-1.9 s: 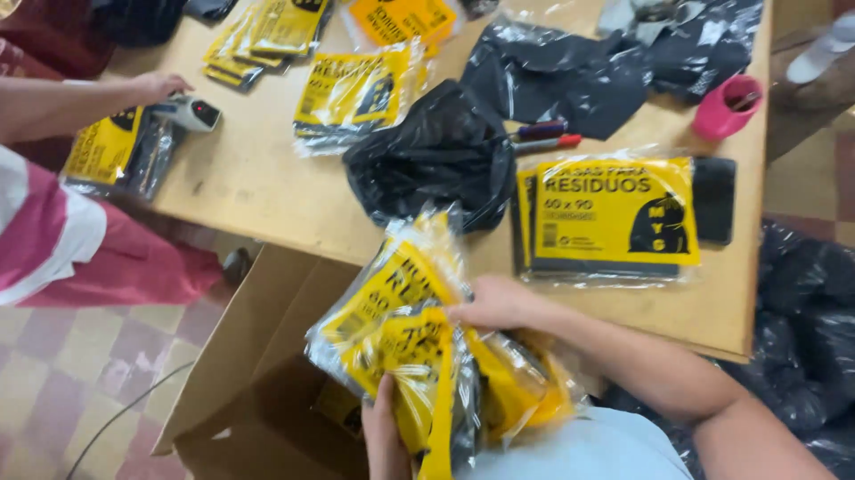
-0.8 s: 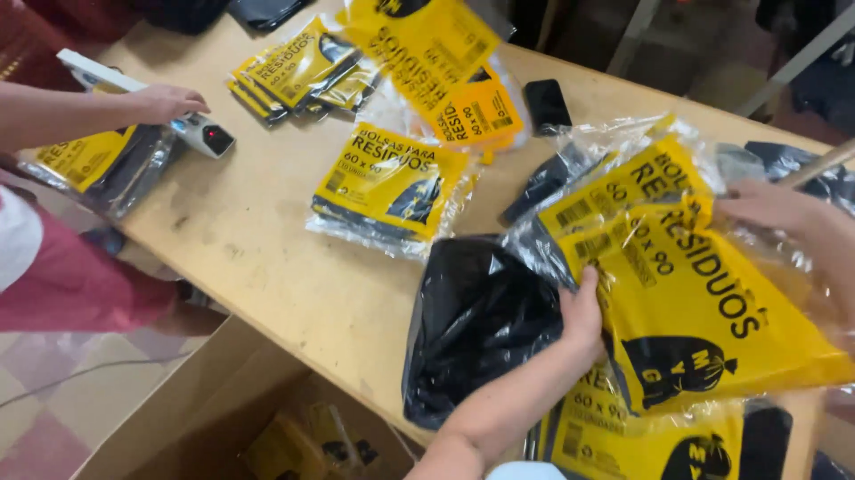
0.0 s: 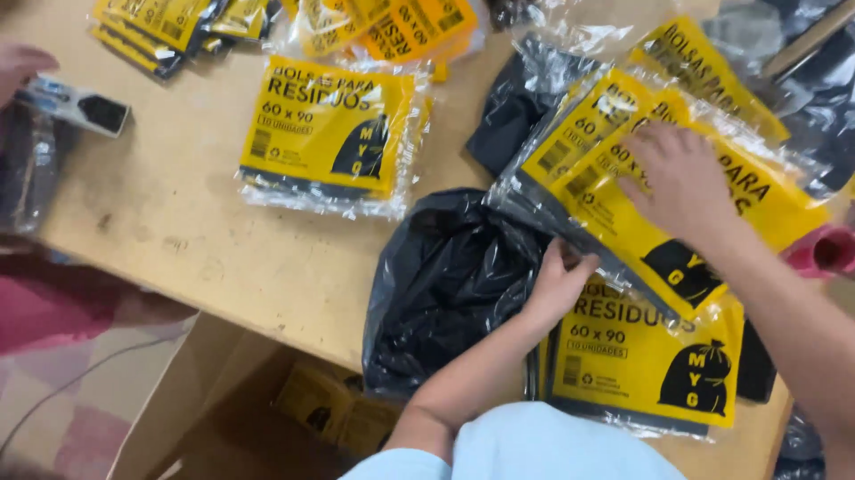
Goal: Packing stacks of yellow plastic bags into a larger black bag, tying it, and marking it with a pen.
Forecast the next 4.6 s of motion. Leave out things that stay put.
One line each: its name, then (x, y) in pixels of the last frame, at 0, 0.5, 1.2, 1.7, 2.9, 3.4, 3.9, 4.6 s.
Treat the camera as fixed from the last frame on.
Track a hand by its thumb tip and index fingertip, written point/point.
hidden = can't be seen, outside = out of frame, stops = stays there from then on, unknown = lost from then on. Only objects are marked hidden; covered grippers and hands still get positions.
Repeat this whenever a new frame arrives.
large black plastic bag: (448, 287) (428, 288) (402, 274) (380, 278) stops
stack of yellow bag packs: (639, 357) (639, 357) (639, 357) (638, 358) (625, 357) (671, 383) (619, 362) (587, 382)
left hand: (596, 257)/(583, 241) (425, 336)/(405, 322) (350, 295)/(349, 277) (564, 390)/(548, 379) (598, 395)/(595, 383) (577, 390)/(568, 375) (552, 356)/(540, 348) (610, 200)/(591, 172)
right hand: (619, 179)/(622, 142) (479, 266)/(480, 265) (468, 335)/(455, 300) (666, 386)/(694, 366) (678, 387)/(695, 356) (774, 402)/(770, 402) (695, 379)/(702, 372) (717, 314)/(761, 306)

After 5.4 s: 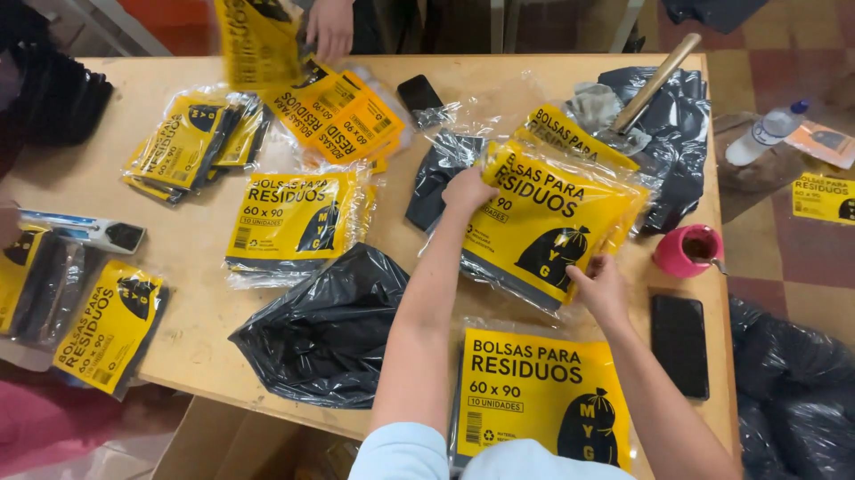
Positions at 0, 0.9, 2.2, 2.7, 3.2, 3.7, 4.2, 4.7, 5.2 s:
single yellow bag pack: (554, 220) (565, 431) (536, 411) (543, 404) (539, 417) (539, 417) (539, 417) (539, 417) hidden
single yellow bag pack: hidden (545, 222) (545, 222) (545, 222) (549, 217) (567, 229) (562, 223) (596, 338) (567, 414)
left hand: (505, 193)/(485, 174) (492, 404)/(523, 403) (531, 400)/(506, 359) (512, 360)/(500, 337) (492, 205)/(465, 192) (508, 205)/(496, 197) (512, 209)/(498, 196) (475, 378)/(465, 344) (478, 399)/(465, 376)
right hand: (560, 268)/(585, 263) (604, 421)/(616, 451) (524, 436)/(535, 381) (550, 402)/(559, 366) (569, 276)/(592, 271) (579, 267)/(590, 267) (575, 268)/(589, 270) (666, 377)/(668, 360) (623, 438)/(630, 447)

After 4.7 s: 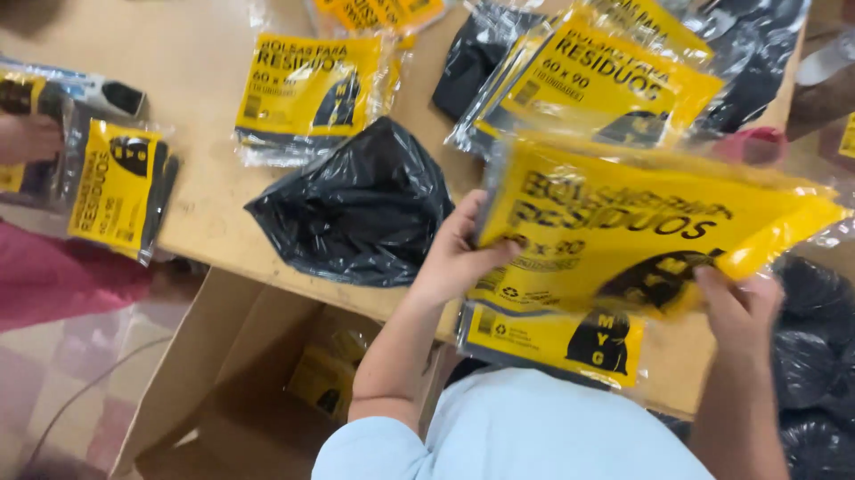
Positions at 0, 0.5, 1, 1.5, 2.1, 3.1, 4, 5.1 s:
stack of yellow bag packs: (550, 340) (550, 340) (550, 340) (550, 340) (550, 340) (575, 313) (565, 307) (570, 302)
single yellow bag pack: (641, 227) (582, 310) (567, 308) (567, 308) (567, 308) hidden hidden hidden
single yellow bag pack: (612, 83) (612, 83) (612, 94) (622, 82) (624, 109) (575, 305) (562, 293) hidden
single yellow bag pack: hidden hidden hidden hidden hidden (575, 126) (603, 122) (574, 294)
left hand: (519, 244)/(510, 212) (499, 286)/(487, 264) (534, 110)/(520, 94) (528, 99)/(513, 91) (565, 103)/(564, 90) (502, 295)/(488, 275) (559, 105)/(566, 100) (479, 292)/(468, 271)
right hand: (708, 270)/(713, 254) (637, 333)/(641, 341) (615, 198)/(651, 174) (618, 169)/(636, 166) (612, 176)/(634, 169) (646, 323)/(649, 331) (669, 271)/(684, 261) (625, 325)/(661, 309)

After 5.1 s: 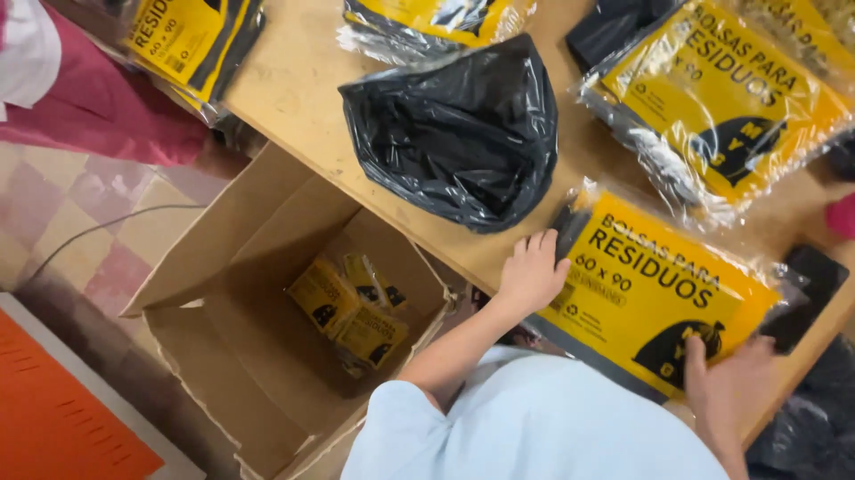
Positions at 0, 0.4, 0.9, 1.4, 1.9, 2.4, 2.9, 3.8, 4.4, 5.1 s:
large black plastic bag: (457, 133) (460, 140) (485, 143) (481, 140) (471, 153) (471, 153) (471, 153) (439, 235) (425, 268) (481, 209)
stack of yellow bag packs: (648, 300) (647, 298) (647, 298) (647, 298) (651, 305) (637, 331) (640, 356) (478, 171) (493, 236) (545, 287)
left hand: (564, 257)/(554, 232) (422, 137)/(426, 135) (433, 204)/(428, 168) (478, 232)/(469, 225) (576, 255)/(545, 241) (604, 315)/(552, 288) (571, 372)/(539, 339) (425, 221)/(392, 215) (375, 210)/(375, 210) (589, 178)/(588, 179)
right hand: (699, 341)/(742, 339) (497, 194)/(502, 194) (540, 196)/(542, 151) (610, 229)/(619, 215) (698, 333)/(707, 327) (677, 341)/(678, 337) (654, 375)/(667, 355) (508, 177)/(523, 169) (521, 242)/(538, 234) (550, 258)/(561, 238)

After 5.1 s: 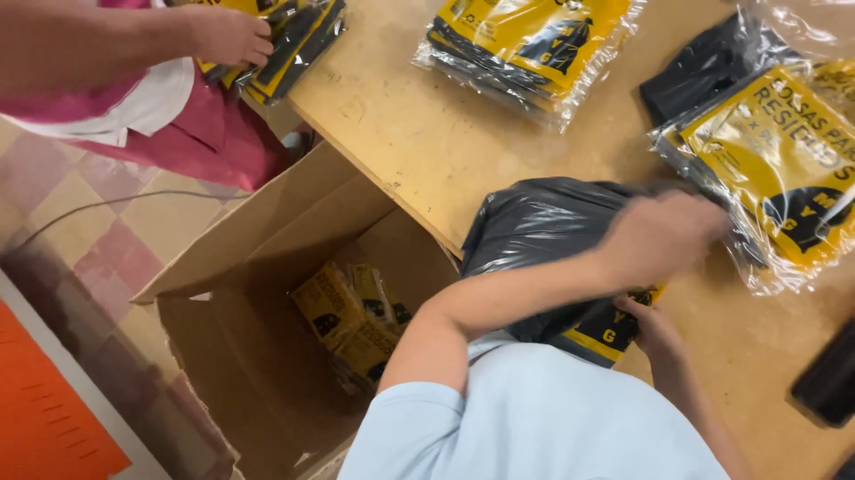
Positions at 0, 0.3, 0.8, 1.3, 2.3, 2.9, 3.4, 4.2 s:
large black plastic bag: (548, 240) (619, 237) (573, 211) (542, 220) (595, 198) (592, 252) (567, 247) (552, 195)
stack of yellow bag packs: (608, 327) (611, 355) (620, 282) (620, 258) (598, 238) (614, 246) (570, 228) (562, 207)
stack of yellow bag packs: (532, 47) (532, 47) (532, 47) (532, 47) (532, 47) (532, 47) (532, 47) (543, 5)
left hand: (693, 225)/(693, 225) (804, 287)/(804, 303) (518, 296)/(515, 295) (583, 352)/(575, 349) (591, 319)/(575, 319) (633, 305)/(610, 293) (526, 218)/(515, 181) outside
right hand: (612, 298)/(619, 278) (622, 293)/(634, 278) (605, 261)/(621, 245) (591, 246)/(603, 230) (703, 175)/(708, 201) (708, 286)/(661, 269) (614, 235)/(622, 205) outside/(578, 38)

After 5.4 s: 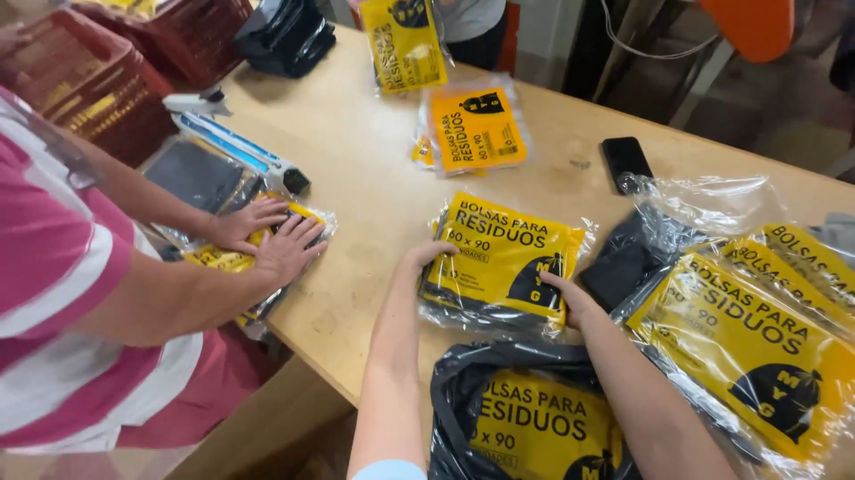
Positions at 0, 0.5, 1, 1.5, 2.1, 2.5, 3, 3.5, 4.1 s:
stack of yellow bag packs: (501, 264) (518, 243) outside outside outside outside outside outside outside
left hand: (469, 256)/(453, 246) (481, 238)/(455, 223) outside/(659, 473) outside outside outside outside outside outside
right hand: (533, 272)/(536, 281) (550, 260)/(560, 252) outside outside outside outside outside outside outside

